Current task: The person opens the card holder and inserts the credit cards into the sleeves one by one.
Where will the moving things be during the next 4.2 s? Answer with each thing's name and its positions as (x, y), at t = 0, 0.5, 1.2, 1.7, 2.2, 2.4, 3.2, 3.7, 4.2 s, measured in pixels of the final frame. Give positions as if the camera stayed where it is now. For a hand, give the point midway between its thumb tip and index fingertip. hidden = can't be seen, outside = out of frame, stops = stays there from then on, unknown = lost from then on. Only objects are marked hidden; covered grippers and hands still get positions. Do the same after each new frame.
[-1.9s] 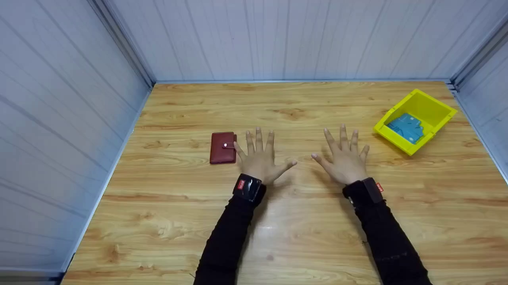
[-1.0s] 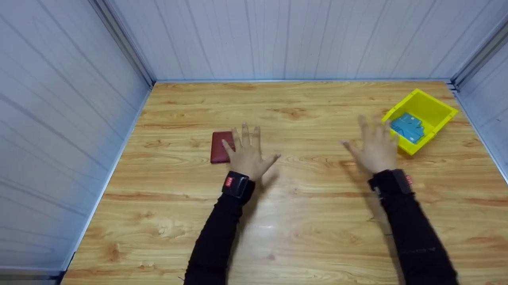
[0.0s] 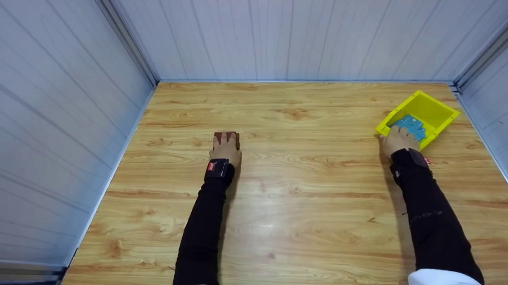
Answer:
dark red card holder: (226, 141) (233, 144) (256, 154) (271, 160) (286, 169) (291, 172) (300, 179) (300, 179) (304, 184)
yellow plastic bin: (418, 120) (415, 124) (402, 131) (389, 137) (377, 141) (373, 144) (362, 151) stops
left hand: (235, 140) (241, 146) (264, 159) (279, 167) (295, 179) (300, 183) (311, 190) (310, 189) (305, 181)
right hand: (385, 133) (380, 136) (369, 145) (357, 154) (348, 161) (344, 165) (335, 174) (334, 173) (334, 166)

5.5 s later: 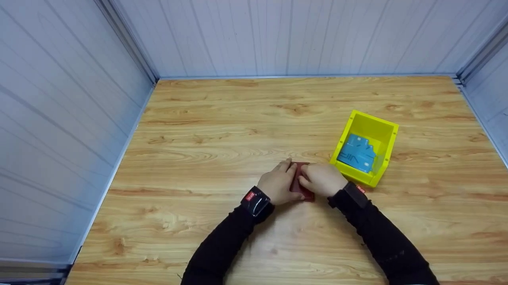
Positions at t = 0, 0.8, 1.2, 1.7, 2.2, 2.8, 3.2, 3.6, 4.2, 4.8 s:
dark red card holder: (301, 181) (298, 177) (299, 177) (303, 178) (300, 177) (287, 177) stops
left hand: (297, 178) (293, 174) (293, 174) (305, 180) (299, 173) (266, 169) (269, 174) stops
right hand: (301, 177) (317, 170) (323, 175) (322, 178) (323, 178) (322, 178) (320, 176) (340, 141) (344, 141) (347, 154)

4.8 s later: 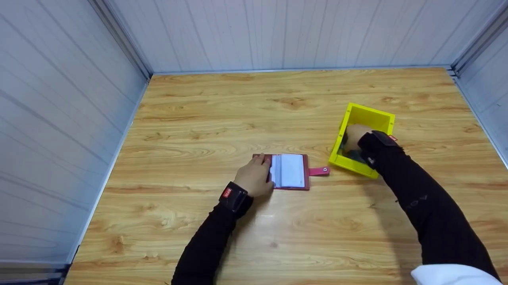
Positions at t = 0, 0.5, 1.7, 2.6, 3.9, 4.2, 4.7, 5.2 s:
blue VIP card: hidden hidden (359, 129) (332, 115) (289, 164) (288, 164) (287, 164) (277, 157)
left hand: (268, 169) (267, 168) (268, 169) (268, 169) (270, 161) (277, 149) (279, 156) (269, 151)
right hand: (345, 147) (351, 141) (361, 121) (336, 108) (289, 159) (290, 160) (288, 159) (292, 156)

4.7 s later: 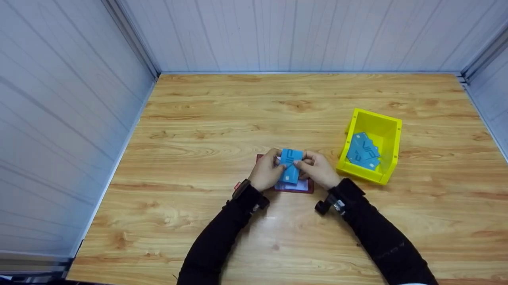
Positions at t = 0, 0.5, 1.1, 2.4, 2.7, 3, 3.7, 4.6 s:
dark red card holder: (291, 186) (291, 186) (288, 176) (291, 177) (291, 177) (288, 177) stops
blue VIP card: (291, 166) (281, 159) (275, 166) (283, 172) (287, 172) (291, 173) (294, 173) (296, 173)
left hand: (283, 158) (274, 153) (268, 154) (277, 161) (277, 163) (281, 165) (285, 165) (278, 171)
right hand: (293, 161) (297, 159) (297, 173) (297, 175) (297, 174) (296, 173) (296, 173) (310, 148)

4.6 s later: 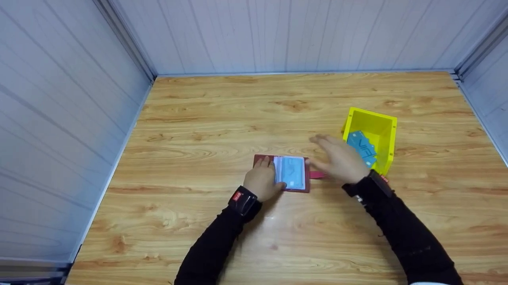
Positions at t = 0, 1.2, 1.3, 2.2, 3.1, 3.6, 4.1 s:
blue VIP card: hidden hidden hidden hidden (368, 118) (349, 127) (321, 158)
right hand: (307, 148) (349, 149) (349, 151) (354, 142) (364, 102) (348, 110) (320, 145)

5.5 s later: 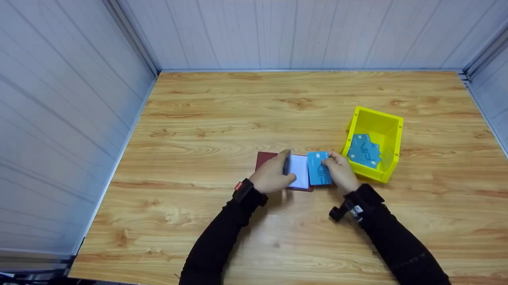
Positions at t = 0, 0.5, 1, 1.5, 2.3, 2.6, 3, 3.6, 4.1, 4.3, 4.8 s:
blue VIP card: (287, 164) (271, 168) (270, 168) (269, 169) hidden hidden hidden hidden hidden hidden hidden
blue VIP card: (319, 169) (306, 162) (294, 164) (290, 170) (282, 169) (280, 169) (276, 169) (274, 169) (276, 169) (281, 168) (282, 168)
left hand: (288, 160) (265, 151) (261, 154) (260, 154) (261, 155) (261, 154) (262, 154) (265, 156) (267, 160) (277, 165) (281, 170)
right hand: (319, 158) (309, 154) (298, 155) (294, 160) (286, 161) (285, 160) (284, 159) (284, 159) (296, 159) (300, 157) (324, 128)

